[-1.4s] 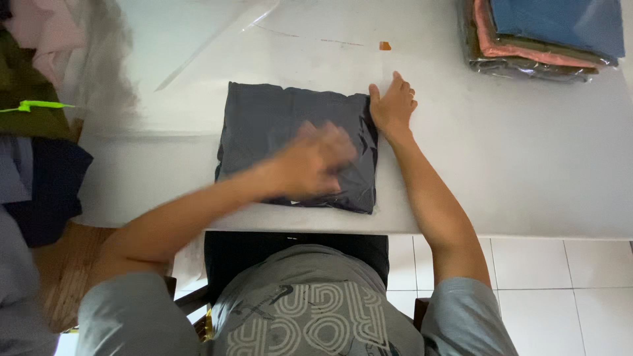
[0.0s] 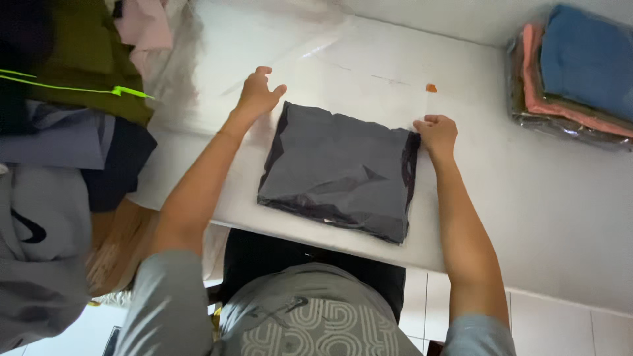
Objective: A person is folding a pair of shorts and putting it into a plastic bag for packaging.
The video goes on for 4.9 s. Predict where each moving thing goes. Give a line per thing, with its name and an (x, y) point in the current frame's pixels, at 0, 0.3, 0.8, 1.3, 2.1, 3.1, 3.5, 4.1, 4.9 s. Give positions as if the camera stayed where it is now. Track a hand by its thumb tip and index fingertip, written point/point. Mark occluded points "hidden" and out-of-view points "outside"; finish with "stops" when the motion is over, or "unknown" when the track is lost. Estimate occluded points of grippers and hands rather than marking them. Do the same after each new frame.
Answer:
dark gray folded shorts in clear plastic bag: (338, 172) (340, 171) (341, 171) (338, 171) (337, 175) (357, 138) (351, 151) stops
left hand: (285, 87)/(270, 72) (298, 79)/(284, 71) (313, 67)/(310, 60) (282, 125)/(285, 123) (267, 152)/(270, 152) (267, 112)/(259, 135) (294, 129)/(280, 125) (351, 146)/(344, 117) (351, 147)/(343, 119)
right hand: (416, 124)/(427, 119) (418, 119)/(428, 115) (419, 109)/(422, 105) (415, 152)/(412, 151) (418, 173)/(414, 170) (452, 159)/(443, 165) (416, 154)/(425, 154) (363, 145)/(379, 119) (361, 146)/(375, 125)

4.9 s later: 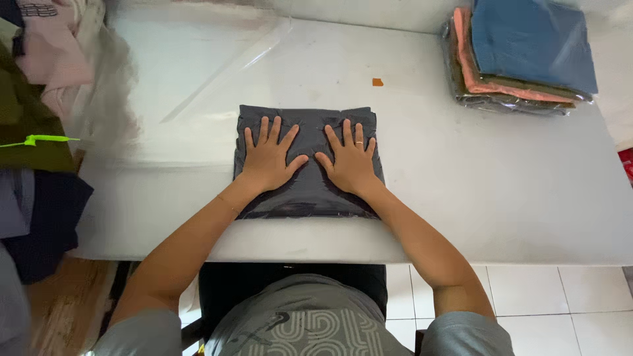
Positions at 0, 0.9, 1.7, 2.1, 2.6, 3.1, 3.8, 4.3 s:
left hand: (307, 156)/(295, 128) (306, 155)/(295, 129) (307, 157)/(296, 125) (306, 157)/(296, 124) (307, 157)/(295, 125) (287, 136)/(269, 110) (250, 147)/(232, 152) (249, 145)/(232, 143)
right hand: (317, 153)/(328, 128) (318, 153)/(328, 130) (317, 156)/(329, 127) (317, 157)/(330, 126) (317, 156)/(330, 127) (339, 140)/(355, 114) (367, 158)/(380, 154) (383, 155)/(393, 145)

